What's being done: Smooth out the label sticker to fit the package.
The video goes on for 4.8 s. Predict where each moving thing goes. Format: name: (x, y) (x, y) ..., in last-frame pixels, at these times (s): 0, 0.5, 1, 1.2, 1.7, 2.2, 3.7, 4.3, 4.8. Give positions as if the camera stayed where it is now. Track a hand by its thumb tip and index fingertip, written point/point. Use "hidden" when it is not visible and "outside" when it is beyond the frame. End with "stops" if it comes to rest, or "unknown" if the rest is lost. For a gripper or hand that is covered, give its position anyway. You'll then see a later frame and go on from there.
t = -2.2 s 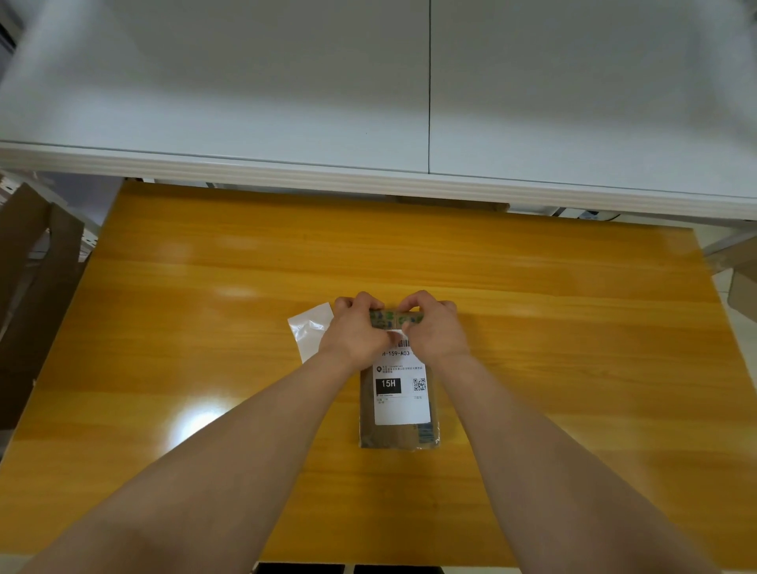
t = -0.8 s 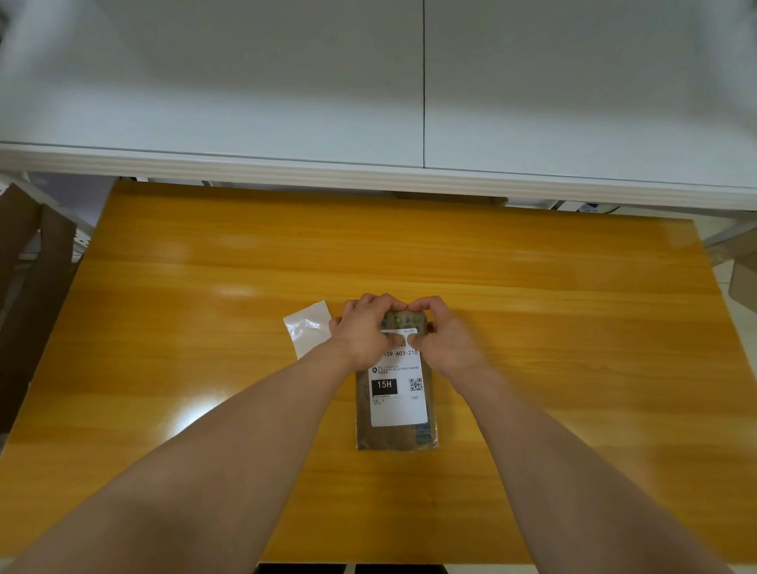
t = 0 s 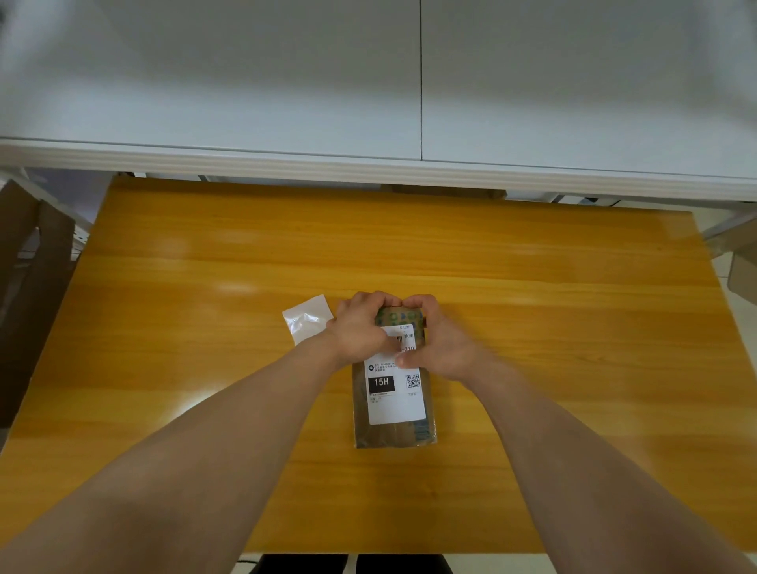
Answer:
brown package with shipping label: (393, 375) (395, 378) (405, 368) (403, 362) (399, 372) (397, 366) stops
left hand: (398, 346)/(399, 305) (398, 337)/(397, 305) (399, 318)/(383, 298) (382, 314)/(360, 304) (389, 357)/(387, 302) (382, 337)/(385, 309) (394, 354)/(393, 316) (388, 331)/(393, 313) (406, 346)/(393, 313)
right hand: (394, 362)/(405, 305) (402, 337)/(402, 308) (411, 303)/(419, 294) (401, 309)/(414, 298) (391, 361)/(392, 318) (395, 351)/(388, 315) (403, 351)/(402, 324) (405, 333)/(402, 318) (409, 327)/(411, 317)

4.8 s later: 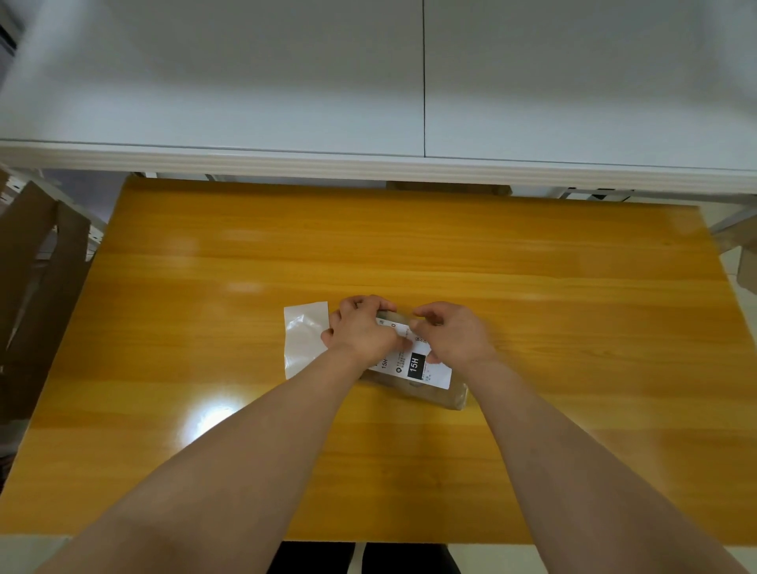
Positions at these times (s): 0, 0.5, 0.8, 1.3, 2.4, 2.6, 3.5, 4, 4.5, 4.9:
brown package with shipping label: (403, 356) (403, 359) (403, 359) (403, 358) (402, 355) (404, 355) (395, 348) stops
left hand: (410, 338)/(397, 306) (412, 355)/(398, 310) (413, 345)/(398, 309) (413, 330)/(399, 312) (422, 331)/(419, 314) (421, 328)/(417, 318) (412, 311)/(405, 306) (419, 344)/(412, 305) (415, 331)/(412, 309) (419, 324)/(411, 310)
right hand: (413, 319)/(415, 310) (420, 356)/(419, 318) (421, 343)/(419, 321) (420, 330)/(418, 321) (433, 335)/(423, 318) (430, 324)/(423, 317) (431, 331)/(435, 302) (424, 349)/(422, 304) (429, 325)/(423, 302) (437, 313)/(423, 303)

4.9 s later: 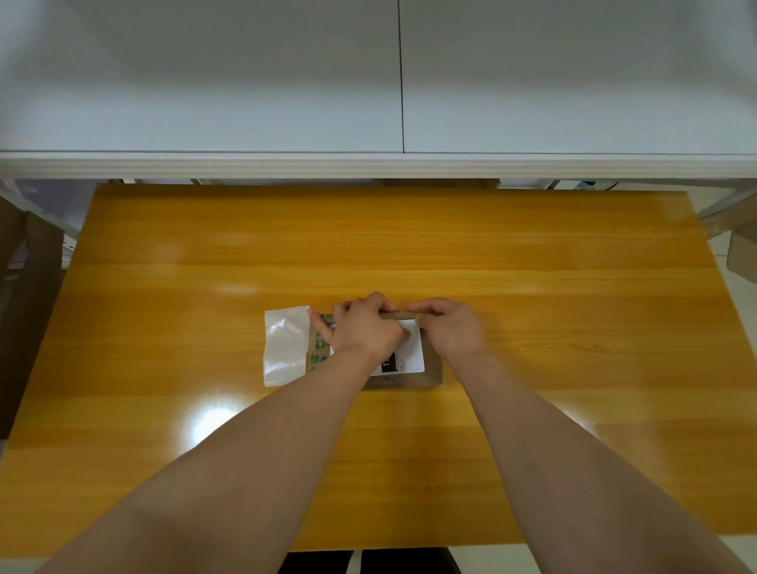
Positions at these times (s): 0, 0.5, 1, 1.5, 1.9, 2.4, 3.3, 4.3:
brown package with shipping label: (375, 350) (376, 346) (391, 364) stops
left hand: (403, 327)/(395, 313) (391, 314)/(379, 305) (388, 323)/(346, 303) (377, 348)/(378, 284) (381, 326)/(378, 290) (375, 309)/(373, 292) (398, 332)/(375, 290) (408, 333)/(374, 292)
right hand: (422, 315)/(407, 305) (435, 303)/(438, 292) (400, 331)/(411, 290) (388, 341)/(406, 290) (387, 329)/(402, 294) (389, 310)/(399, 297) (396, 344)/(401, 294) (405, 343)/(408, 296)

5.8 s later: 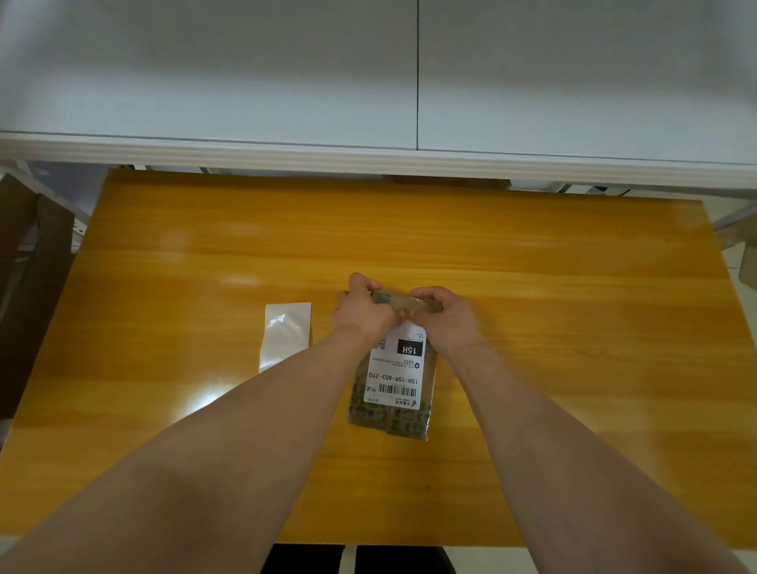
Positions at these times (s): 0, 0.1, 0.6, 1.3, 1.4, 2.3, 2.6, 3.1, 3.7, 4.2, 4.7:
brown package with shipping label: (395, 365) (396, 364) (414, 357) (410, 363) (410, 363) (410, 363) (412, 356) (416, 334) stops
left hand: (411, 312)/(381, 288) (410, 312)/(380, 288) (386, 314)/(336, 301) (404, 329)/(407, 284) (405, 326)/(408, 282) (397, 308)/(405, 280) (398, 299)/(393, 284) (400, 319)/(385, 274) (396, 312)/(392, 284) (387, 302)/(393, 285) (410, 328)/(404, 282)
right hand: (409, 312)/(410, 294) (411, 310)/(410, 293) (418, 312)/(424, 287) (406, 338)/(405, 299) (403, 337)/(405, 300) (390, 305)/(402, 303) (393, 305)/(399, 296) (402, 321)/(409, 284) (399, 311)/(403, 288) (400, 295)/(400, 291) (408, 334)/(412, 291)

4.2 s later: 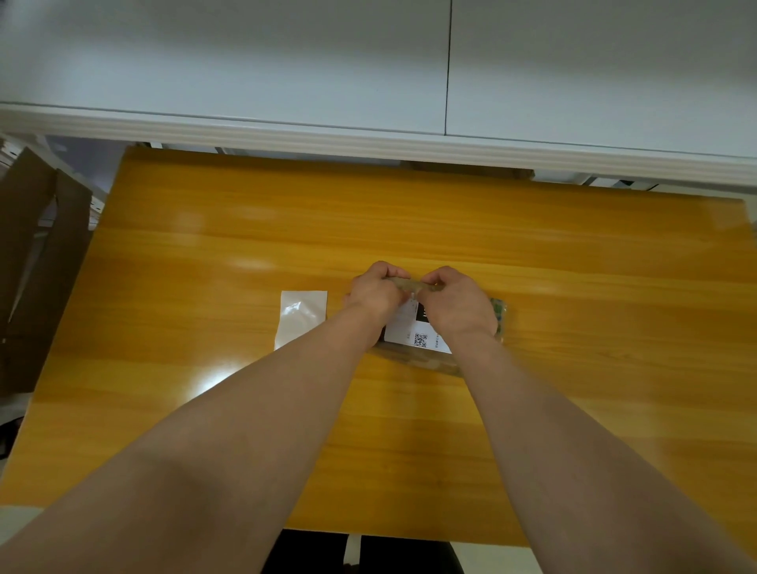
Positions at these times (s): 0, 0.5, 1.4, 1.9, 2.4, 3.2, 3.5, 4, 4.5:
left hand: (407, 295)/(414, 277) (430, 322)/(426, 275) (419, 287)/(428, 283) (430, 320)/(431, 267) (440, 333)/(438, 284) (436, 310)/(438, 287) (437, 304)/(437, 288) (461, 319)/(444, 276) (455, 323)/(450, 288)
right hand: (421, 288)/(421, 284) (428, 328)/(433, 284) (429, 292)/(430, 285) (442, 304)/(449, 271) (444, 339)/(448, 287) (445, 319)/(447, 292) (451, 303)/(449, 291) (460, 328)/(471, 286) (460, 335)/(462, 291)

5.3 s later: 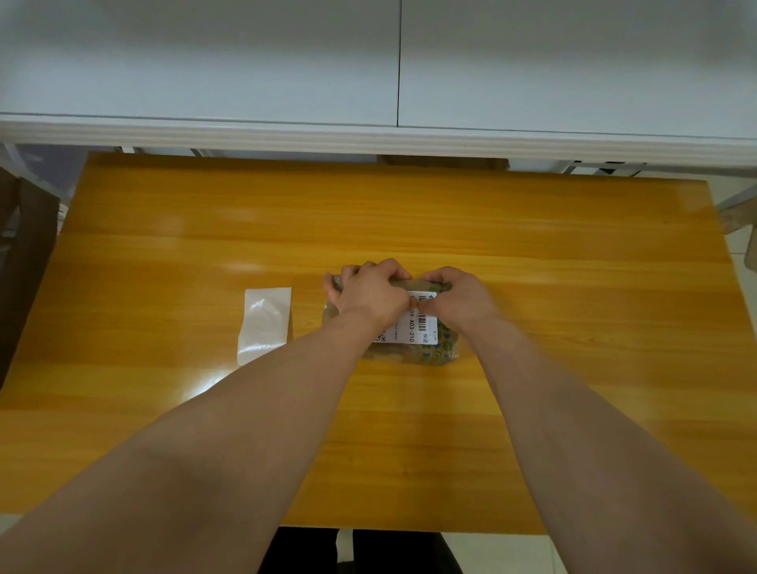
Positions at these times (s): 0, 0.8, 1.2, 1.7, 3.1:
left hand: (409, 293)/(408, 279) (423, 336)/(415, 279) (423, 323)/(411, 284) (425, 299)/(413, 286) (412, 251)/(394, 234)
right hand: (419, 307)/(421, 280) (428, 339)/(426, 279) (425, 337)/(422, 281) (441, 297)/(423, 279) (431, 250)/(441, 238)

